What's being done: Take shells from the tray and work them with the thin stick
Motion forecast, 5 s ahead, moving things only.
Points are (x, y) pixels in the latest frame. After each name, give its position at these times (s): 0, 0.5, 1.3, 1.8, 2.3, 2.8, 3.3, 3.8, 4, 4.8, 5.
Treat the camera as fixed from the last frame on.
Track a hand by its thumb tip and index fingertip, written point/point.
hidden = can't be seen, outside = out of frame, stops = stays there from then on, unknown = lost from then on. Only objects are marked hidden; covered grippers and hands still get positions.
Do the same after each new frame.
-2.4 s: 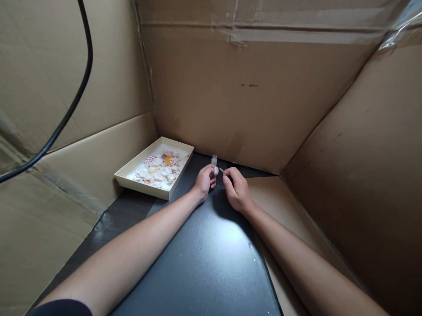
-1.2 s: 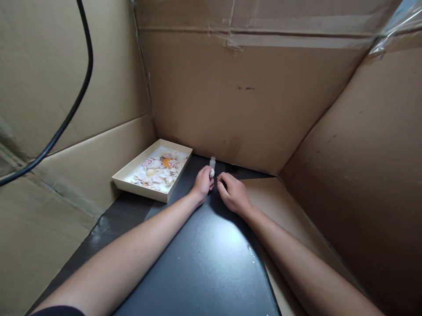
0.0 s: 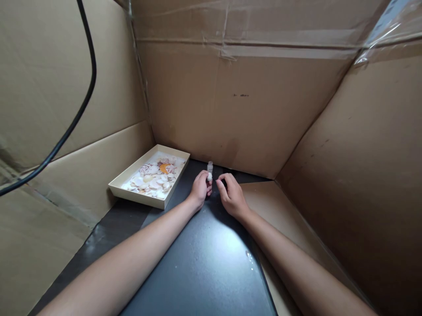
right hand: (219, 181)/(218, 183) (218, 184)/(219, 183) (221, 186)/(218, 188) (219, 186)/(217, 188) (218, 188)/(217, 192) stops

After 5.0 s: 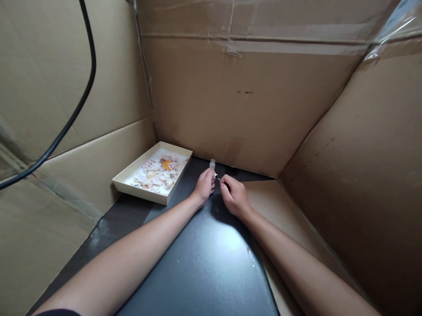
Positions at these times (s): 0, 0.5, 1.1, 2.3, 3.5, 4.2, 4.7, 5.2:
thin stick tool: (219, 180) (220, 177) (219, 178) (220, 181) (219, 175) (224, 173) (221, 176) (218, 178)

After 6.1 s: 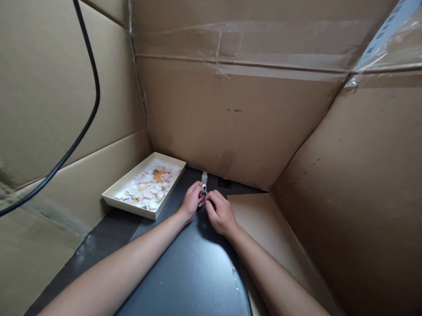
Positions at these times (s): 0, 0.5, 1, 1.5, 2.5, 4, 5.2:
left hand: (204, 189)/(202, 190) (205, 190)/(201, 191) (202, 189)/(199, 191) (201, 187)/(197, 191) (199, 186)/(193, 188) (199, 187)/(193, 188) (198, 187)/(197, 186)

